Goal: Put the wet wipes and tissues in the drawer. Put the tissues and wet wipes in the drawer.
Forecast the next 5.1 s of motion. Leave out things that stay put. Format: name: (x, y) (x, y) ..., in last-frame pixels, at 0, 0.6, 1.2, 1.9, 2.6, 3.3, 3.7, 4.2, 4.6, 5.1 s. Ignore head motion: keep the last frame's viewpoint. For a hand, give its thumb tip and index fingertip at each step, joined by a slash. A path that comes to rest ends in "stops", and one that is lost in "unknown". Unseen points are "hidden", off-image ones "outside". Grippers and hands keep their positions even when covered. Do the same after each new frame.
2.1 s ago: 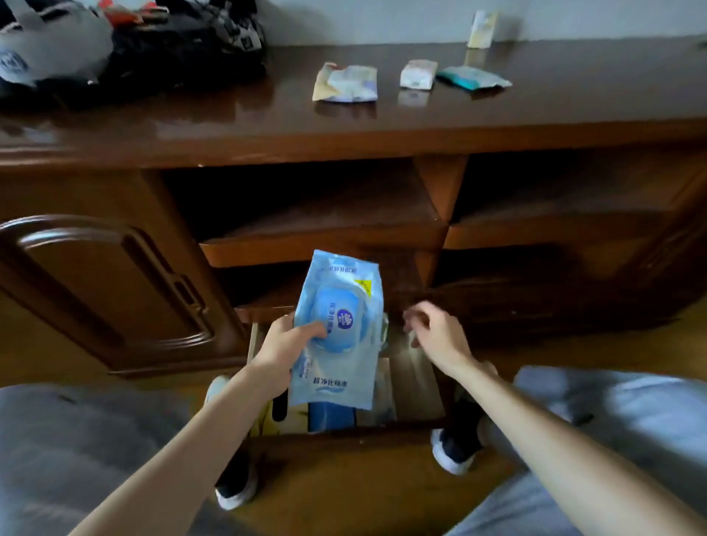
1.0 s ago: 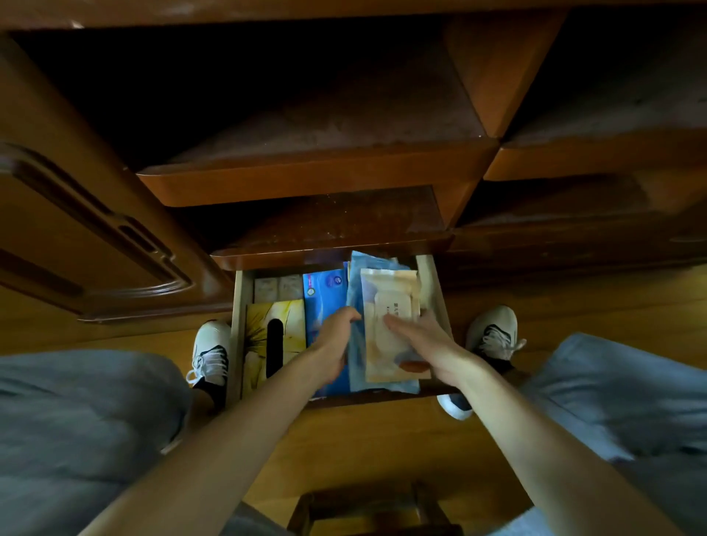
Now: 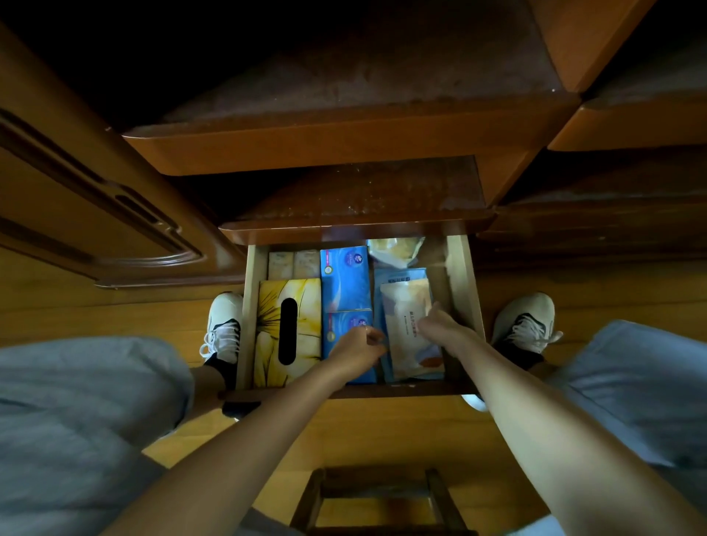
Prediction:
pastel patterned wet wipes pack: outside outside outside outside hidden (319, 287) (316, 289) (326, 286) (332, 283) (336, 306)
teal and white wipes packet: outside outside outside outside outside (412, 325) (427, 293) (404, 323) (393, 341) (393, 341)
white and red pocket tissue pack: outside outside outside outside outside (438, 298) (435, 290) (428, 301) (383, 274) (365, 298)
left hand: (385, 345)/(383, 337) (379, 329)/(384, 325) outside outside outside (309, 306)/(315, 299) (299, 307)/(302, 299) (310, 303)/(312, 295) (333, 325)/(335, 302) (322, 302)/(295, 283)
right hand: (417, 331)/(428, 315) (407, 344)/(428, 322) outside outside outside (417, 318)/(430, 312) (434, 299)/(442, 277) (417, 308)/(424, 300) (373, 290)/(376, 253) (372, 295)/(373, 270)

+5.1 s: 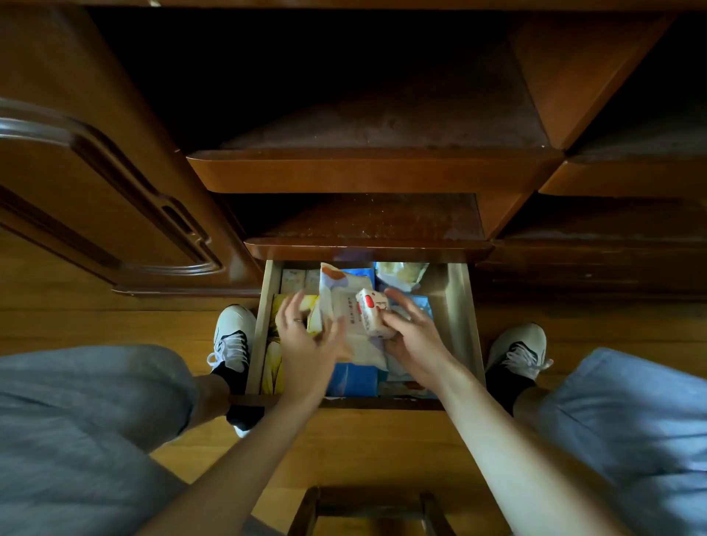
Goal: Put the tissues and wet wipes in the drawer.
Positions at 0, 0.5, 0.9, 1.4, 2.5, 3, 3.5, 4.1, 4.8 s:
cream wet wipes pack: (406, 351) (406, 351) (403, 348) (449, 317) (470, 334) (459, 332) (404, 347) (410, 347) (410, 347)
pastel patterned wet wipes pack: (349, 317) (331, 317) (334, 323) (372, 319) (408, 340) (406, 354) hidden hidden hidden
teal and white wipes packet: (400, 352) (400, 352) (402, 344) (454, 309) (485, 330) (471, 328) (407, 356) (396, 368) (396, 368)
white and red pocket tissue pack: (374, 313) (437, 351) (412, 368) (472, 343) (495, 365) (491, 363) (426, 376) (412, 340) (328, 312)
left hand: (338, 312)/(313, 294) (322, 325)/(314, 318) (324, 333)/(317, 328) (358, 329)/(352, 317) (415, 356)/(439, 332) (400, 353)/(417, 321) (351, 344)/(359, 323) (396, 327)/(394, 332) (333, 319)/(325, 320)
right hand: (382, 309)/(383, 288) (430, 322)/(424, 337) (394, 349)/(413, 355) (445, 305)/(458, 306) (472, 327)/(483, 325) (463, 327)/(471, 322) (398, 362)/(411, 344) (410, 302)/(402, 307) (337, 310)/(350, 294)

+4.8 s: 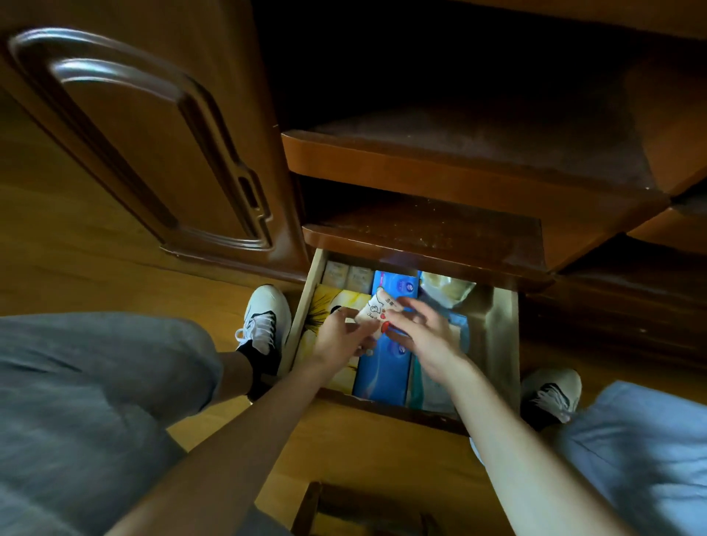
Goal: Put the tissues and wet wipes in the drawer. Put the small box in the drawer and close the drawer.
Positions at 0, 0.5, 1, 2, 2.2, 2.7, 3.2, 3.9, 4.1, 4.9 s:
white and red pocket tissue pack: (378, 312) (350, 273) (335, 272) stops
small yellow and white tissue pack: hidden hidden hidden outside outside outside outside outside outside (426, 336)
left hand: (378, 320)/(367, 319) (302, 302)/(296, 295) (303, 303)/(299, 300) outside outside outside outside outside outside (410, 335)/(406, 344)
right hand: (385, 311)/(397, 298) (349, 264)/(360, 277) (339, 276)/(348, 283) outside outside outside outside outside outside (413, 359)/(436, 291)

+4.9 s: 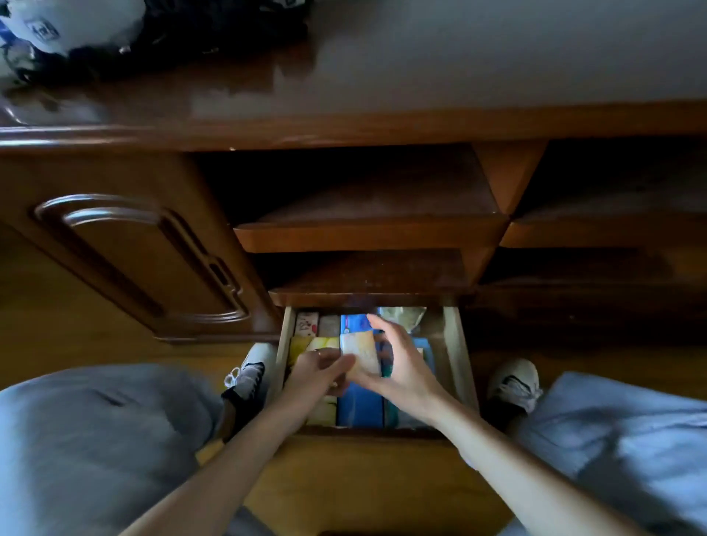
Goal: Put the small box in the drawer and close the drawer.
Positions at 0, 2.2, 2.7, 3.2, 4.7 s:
small yellow and white tissue pack: (360, 353) (327, 323) (327, 323) (327, 323) hidden
wooden drawer: (371, 370) (371, 370) (371, 370) (371, 370) (364, 350)
left hand: (353, 356)/(353, 365) (313, 390)/(312, 378) (312, 389)/(312, 379) (312, 386)/(312, 374) (320, 396)/(333, 383)

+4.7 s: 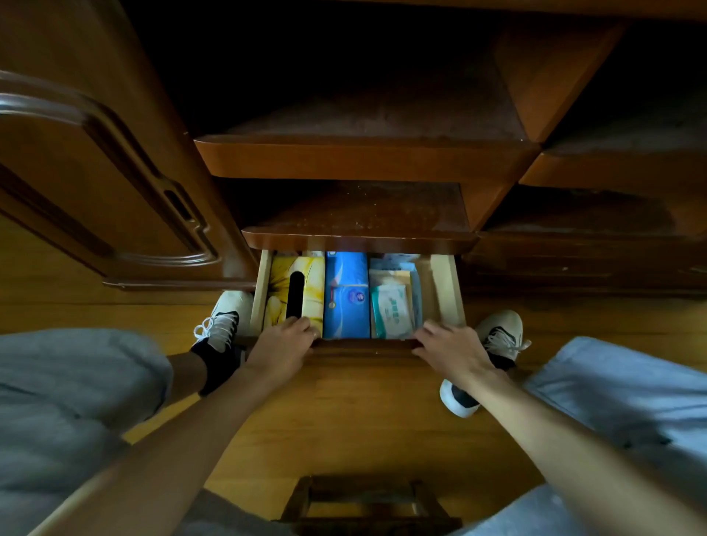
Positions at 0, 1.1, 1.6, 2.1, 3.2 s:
wooden drawer: (356, 298) (350, 264) (356, 258) stops
left hand: (305, 347)/(319, 333) (312, 278)/(305, 224) (309, 254)/(306, 231) (312, 243)/(306, 225) (306, 254)/(315, 208)
right hand: (409, 347)/(408, 328) (409, 283)/(420, 233) (406, 261)/(419, 239) (413, 246)/(421, 233) (400, 252)/(408, 203)

